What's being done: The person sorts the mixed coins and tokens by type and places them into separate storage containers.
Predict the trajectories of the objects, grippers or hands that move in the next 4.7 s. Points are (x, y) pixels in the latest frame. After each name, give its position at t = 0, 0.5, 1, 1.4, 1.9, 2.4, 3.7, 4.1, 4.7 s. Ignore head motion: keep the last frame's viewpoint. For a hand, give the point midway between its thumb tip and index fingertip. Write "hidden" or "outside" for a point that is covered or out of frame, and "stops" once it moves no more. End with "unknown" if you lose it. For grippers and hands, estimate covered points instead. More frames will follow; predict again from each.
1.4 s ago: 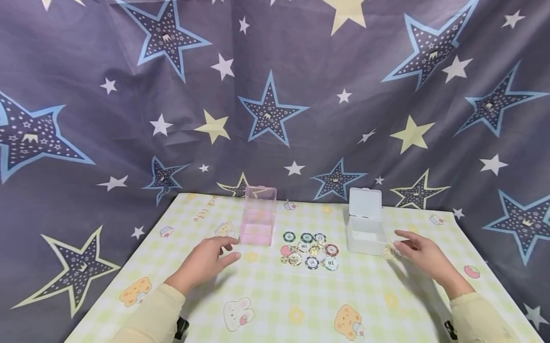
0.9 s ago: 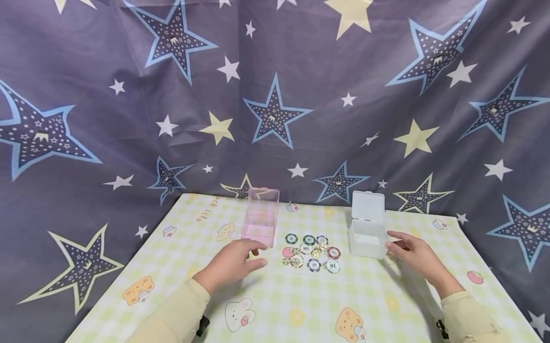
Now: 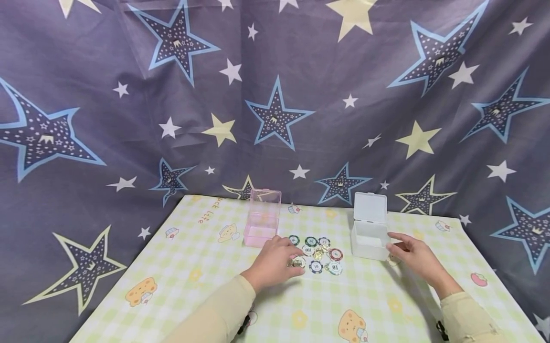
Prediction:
purple-edged poker chip: (316, 267) (316, 267) (316, 267) (317, 267) (316, 268) (318, 268) (331, 243) (349, 240) (357, 240)
left hand: (297, 261) (308, 266) (311, 265) (310, 268) (309, 268) (312, 267) (323, 241) (340, 238) (347, 239)

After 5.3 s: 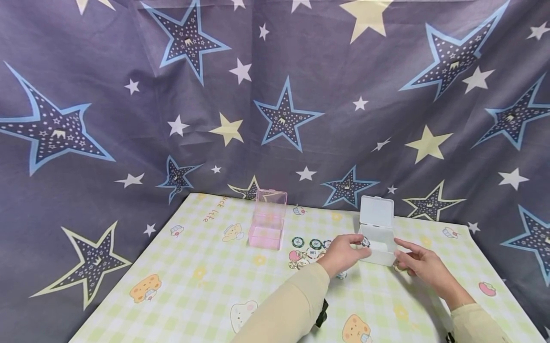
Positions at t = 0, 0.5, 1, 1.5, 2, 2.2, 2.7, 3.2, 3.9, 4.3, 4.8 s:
left hand: (359, 242) (358, 243) (328, 238) (306, 249) (325, 267) (332, 268) (335, 270) (334, 271) stops

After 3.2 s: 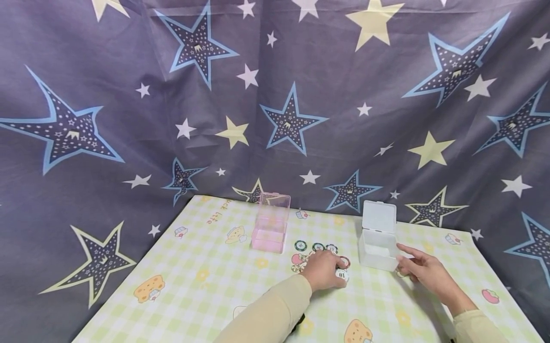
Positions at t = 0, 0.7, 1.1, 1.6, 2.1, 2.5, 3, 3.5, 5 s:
pale blue poker chip marked 10: (342, 275) (342, 277) (343, 277) (344, 278) (345, 277) (345, 269) (344, 249) (359, 248) hidden
left hand: (337, 275) (337, 279) (337, 278) (336, 278) (336, 275) (336, 266) (336, 248) (349, 246) (351, 246)

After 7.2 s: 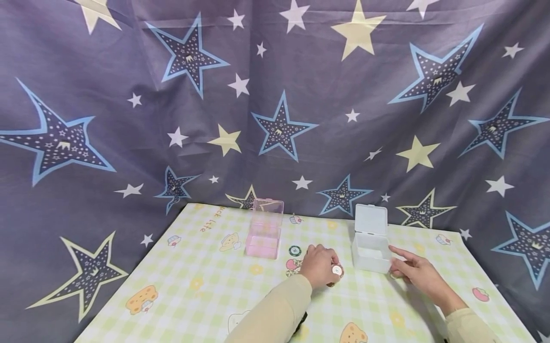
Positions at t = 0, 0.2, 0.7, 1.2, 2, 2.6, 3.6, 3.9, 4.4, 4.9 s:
red-edged poker chip: (337, 271) (338, 271) (338, 271) (337, 272) (337, 256) (345, 251) (354, 248) (356, 249) (357, 250) (360, 249)
left hand: (329, 271) (330, 271) (330, 272) (329, 270) (329, 254) (336, 250) (345, 246) (347, 247) (348, 248) (352, 249)

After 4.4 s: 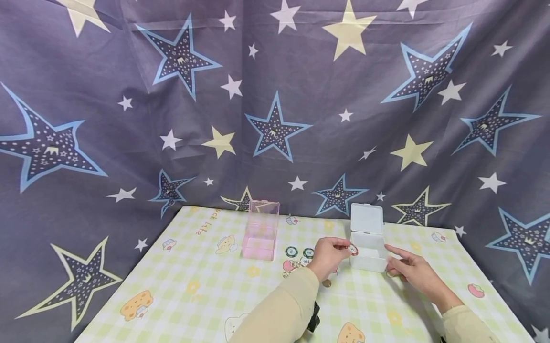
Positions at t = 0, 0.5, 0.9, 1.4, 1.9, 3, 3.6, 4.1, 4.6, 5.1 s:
left hand: (344, 248) (348, 249) (347, 250) (345, 250) (343, 250) (304, 251) (302, 252) (304, 250) stops

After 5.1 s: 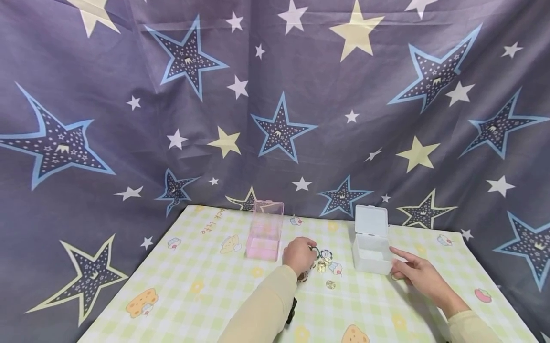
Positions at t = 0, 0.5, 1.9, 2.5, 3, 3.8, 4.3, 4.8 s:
dark green-edged poker chip: (315, 251) (325, 240) (354, 250) (359, 251) hidden hidden hidden hidden
left hand: (309, 247) (317, 237) (344, 246) (349, 247) (349, 247) (321, 240) (317, 250) (319, 253)

